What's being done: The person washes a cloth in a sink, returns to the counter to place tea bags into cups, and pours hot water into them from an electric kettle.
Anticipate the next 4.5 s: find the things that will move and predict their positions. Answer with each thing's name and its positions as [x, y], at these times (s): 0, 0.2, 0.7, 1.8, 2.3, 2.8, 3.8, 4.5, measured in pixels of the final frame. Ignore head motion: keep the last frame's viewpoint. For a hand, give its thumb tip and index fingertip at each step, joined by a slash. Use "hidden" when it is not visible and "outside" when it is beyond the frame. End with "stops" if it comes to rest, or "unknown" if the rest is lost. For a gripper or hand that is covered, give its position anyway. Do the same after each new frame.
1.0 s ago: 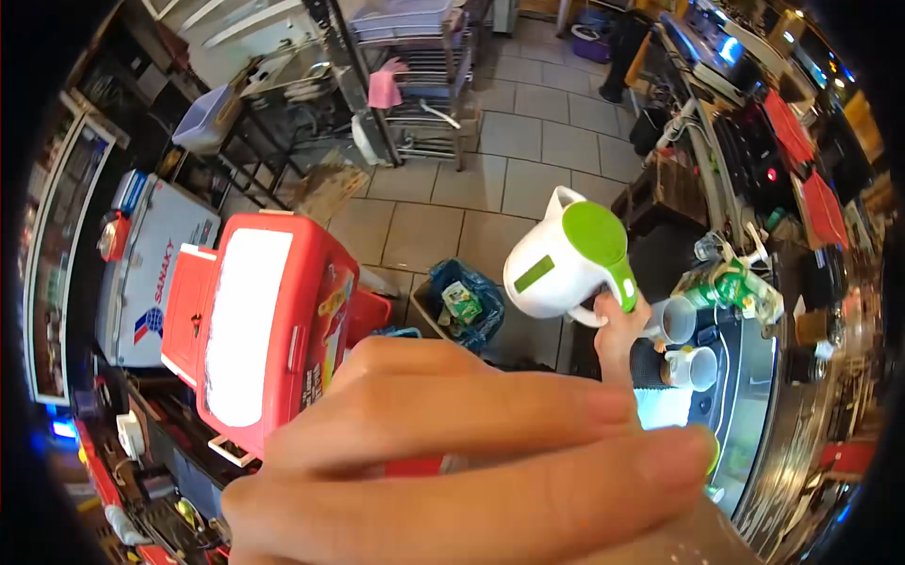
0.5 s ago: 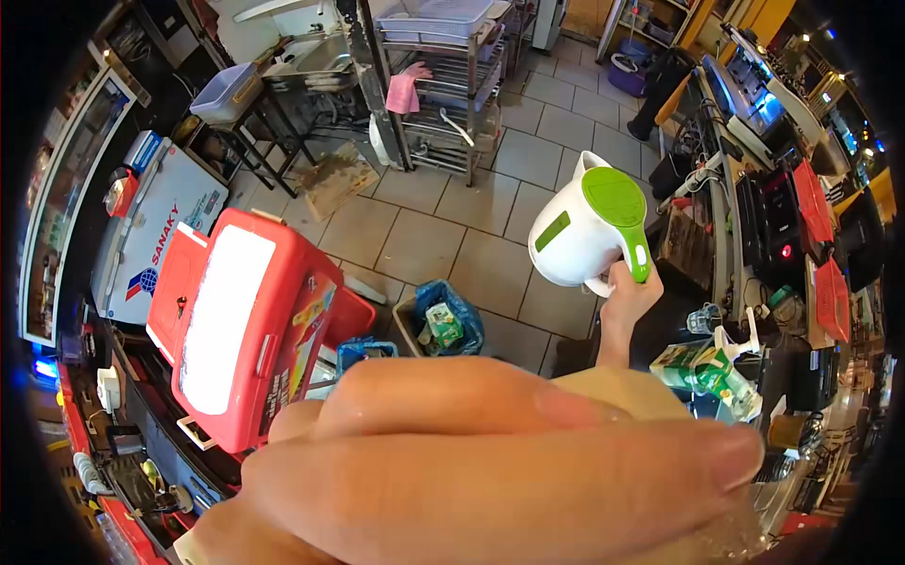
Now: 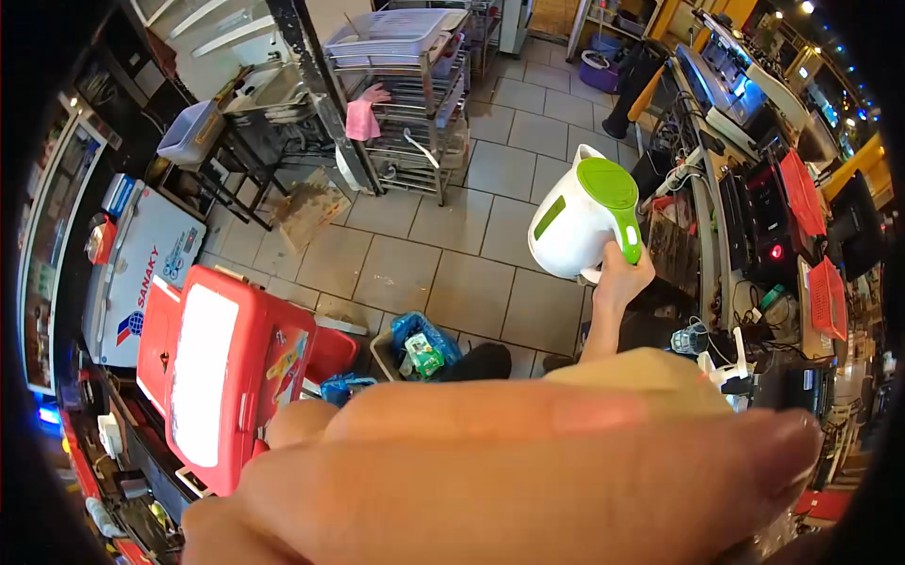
white electric kettle with green lid: [583, 219] [583, 191] [540, 83] [451, 0] outside [315, 10] [219, 76] [156, 109]
beige cup: [651, 388] [622, 245] [504, 4] outside outside [190, 43] [181, 122] hidden
left hand: [516, 391]/[505, 289] [498, 276]/[486, 189] [422, 41]/[410, 18] outside [270, 18]/[257, 24] [178, 60]/[172, 65] [187, 120]/[176, 127] [146, 134]/[144, 137]
right hand: [615, 248]/[614, 246] [612, 211]/[612, 208] [569, 94]/[569, 91] [466, 2]/[467, 0] [414, 8]/[420, 2] [333, 5]/outside [233, 61]/[235, 57] [163, 98]/[165, 95]

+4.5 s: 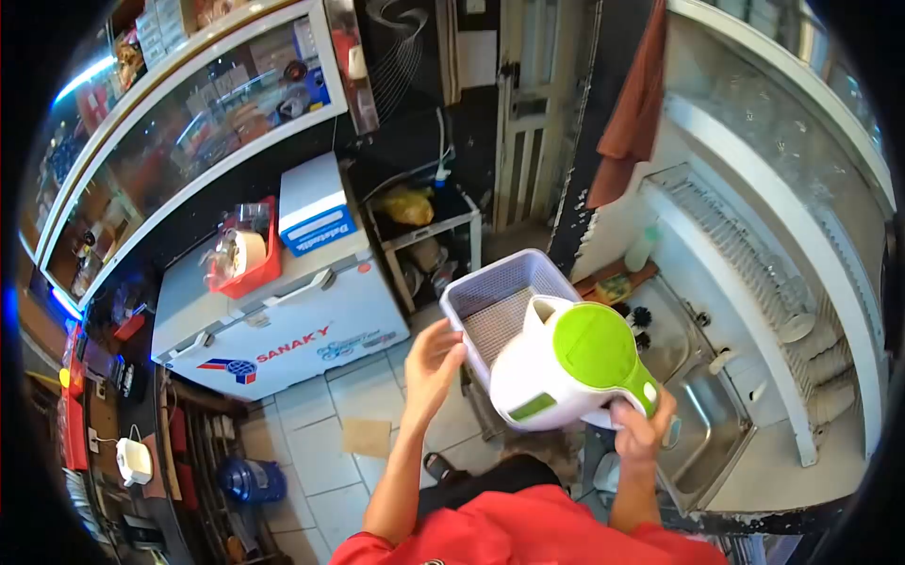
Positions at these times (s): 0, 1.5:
white electric kettle with green lid: [566, 367] [416, 181]
left hand: [476, 362]/[454, 323] [337, 195]/[339, 192]
right hand: [622, 409]/[628, 392] [436, 176]/[429, 184]

